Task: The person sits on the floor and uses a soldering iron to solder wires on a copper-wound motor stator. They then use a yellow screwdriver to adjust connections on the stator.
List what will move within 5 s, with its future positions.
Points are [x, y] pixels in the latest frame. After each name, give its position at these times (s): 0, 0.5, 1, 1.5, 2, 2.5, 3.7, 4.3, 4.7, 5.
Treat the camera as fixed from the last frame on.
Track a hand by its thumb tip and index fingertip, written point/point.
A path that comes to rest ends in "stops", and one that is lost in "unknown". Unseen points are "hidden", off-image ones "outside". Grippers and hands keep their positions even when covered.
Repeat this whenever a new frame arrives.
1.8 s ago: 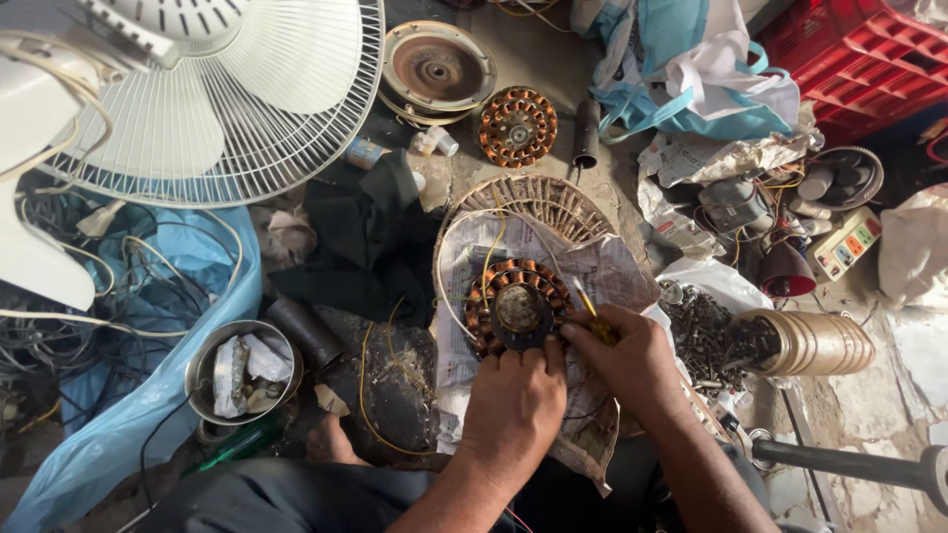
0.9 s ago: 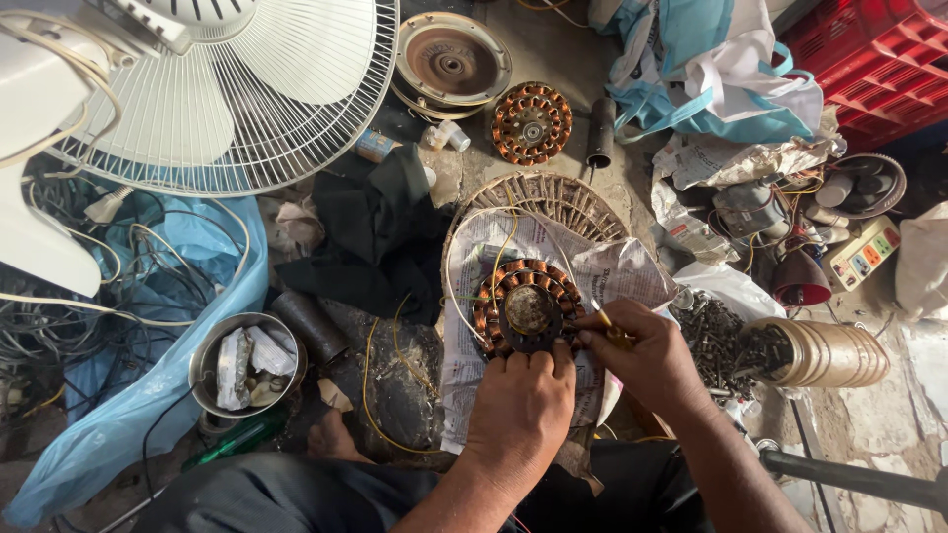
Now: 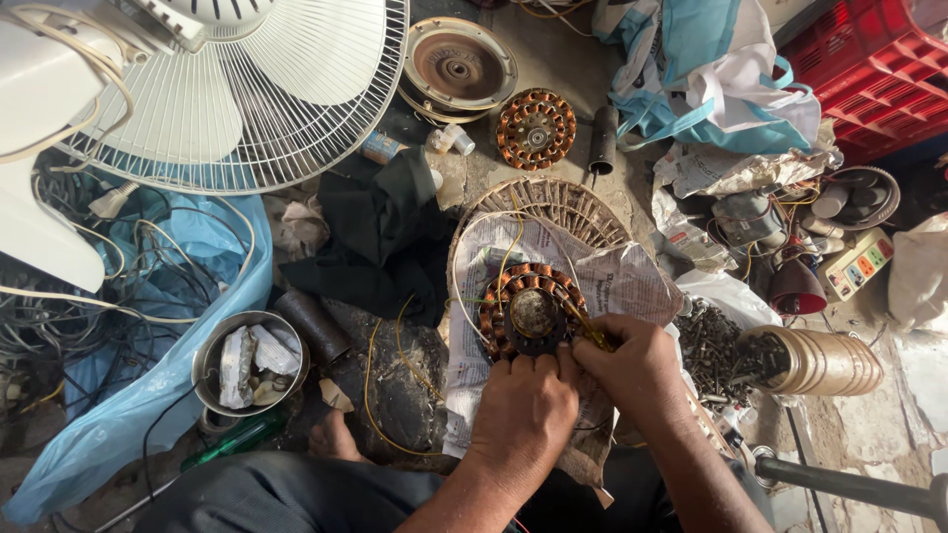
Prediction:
yellow-handled screwdriver: [594, 333] [612, 323] [625, 368] [678, 362] [657, 379] [648, 391] [635, 392] stops
right hand: [580, 346]/[587, 329] [578, 336]/[581, 333] [630, 389]/[626, 342] [653, 353]/[629, 343] [615, 363]/[623, 357] [603, 371]/[608, 362] [594, 369]/[604, 359] stops

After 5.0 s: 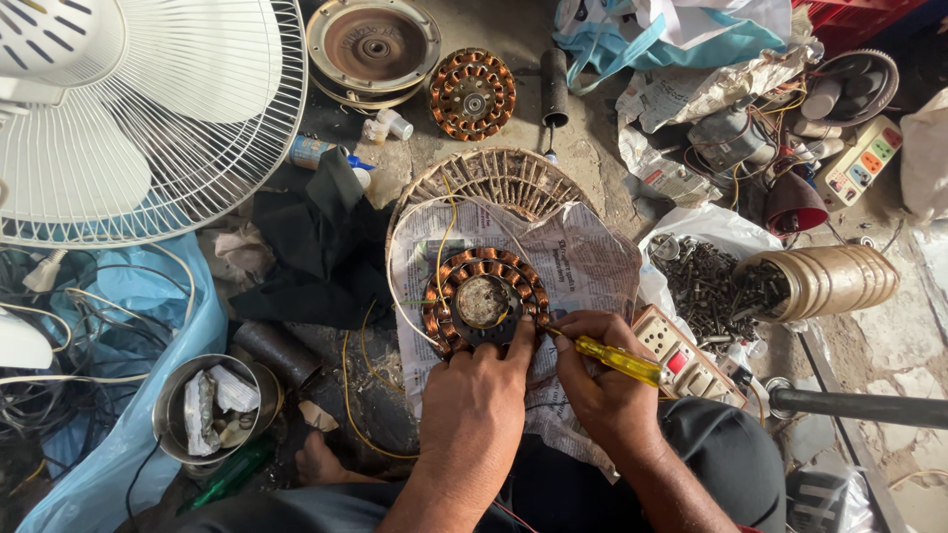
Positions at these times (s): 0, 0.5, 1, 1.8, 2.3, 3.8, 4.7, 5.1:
yellow-handled screwdriver: [606, 355] [607, 353] [609, 355] [609, 344] [599, 326] [582, 339] [639, 486] [605, 508]
left hand: [506, 377]/[527, 316] [507, 377]/[527, 317] [508, 374]/[527, 317] [514, 372]/[523, 319] [495, 368]/[503, 320] [507, 361]/[520, 317] [543, 502]/[560, 482] outside/[579, 522]
right hand: [562, 342]/[570, 331] [562, 342]/[573, 331] [561, 340]/[570, 329] [560, 340]/[569, 326] [557, 327]/[561, 319] [542, 334]/[548, 320] [639, 504]/[633, 473] [638, 513]/[614, 488]

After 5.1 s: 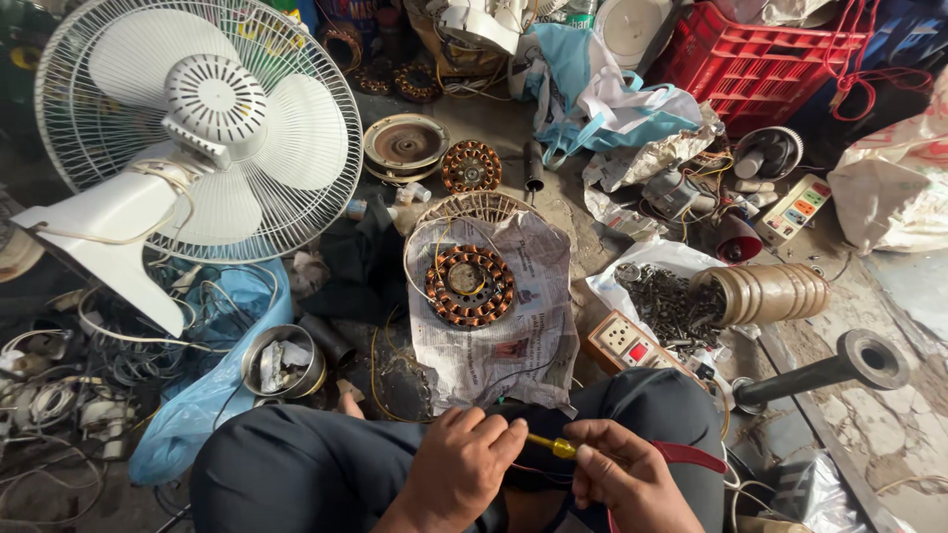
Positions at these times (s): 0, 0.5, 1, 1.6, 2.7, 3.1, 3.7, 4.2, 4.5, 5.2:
yellow-handled screwdriver: [560, 447] [629, 416] [616, 407] [621, 419] [557, 475] [511, 472] [539, 440] [544, 372] [625, 300] [513, 388]
small coil of silver solder wire: hidden hidden hidden hidden [474, 475] [463, 464] [465, 435] [420, 344] [378, 261] [374, 257]
left hand: [516, 444]/[522, 422] [509, 335]/[484, 289] [495, 330]/[489, 295] [510, 333]/[489, 298] [472, 455]/[476, 455] [457, 457]/[457, 450] [481, 446]/[477, 435] [442, 344]/[438, 342] [396, 254]/[389, 255] [387, 251]/[381, 250]
right hand: [583, 446]/[568, 434] [654, 421]/[635, 403] [638, 417]/[624, 398] [633, 430]/[624, 401] [532, 490]/[527, 465] [482, 485]/[488, 479] [511, 445]/[519, 439] [544, 389]/[538, 340] [606, 323]/[582, 298] [486, 365]/[484, 337]

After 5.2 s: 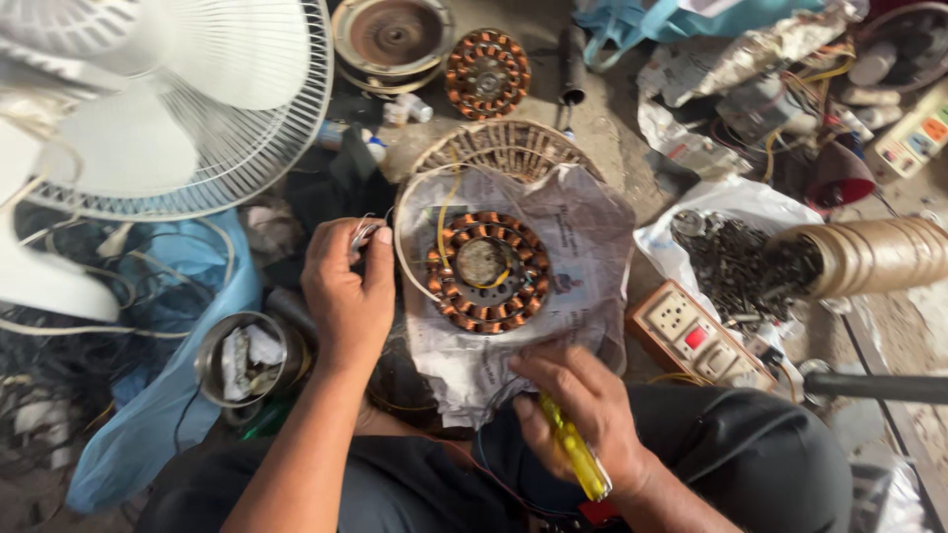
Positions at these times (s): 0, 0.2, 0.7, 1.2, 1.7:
yellow-handled screwdriver: [567, 438] [532, 450] [626, 355] [592, 348] [614, 335]
small coil of silver solder wire: [366, 240] [348, 238] [337, 235] [330, 235] [422, 258]
left hand: [384, 230]/[375, 228] [364, 227]/[358, 224] [353, 222]/[348, 224] [343, 220]/[343, 223] [436, 256]/[423, 243]
right hand: [527, 396]/[525, 363] [501, 424]/[499, 399] [589, 318]/[591, 309] [566, 320]/[570, 297] [588, 313]/[582, 295]

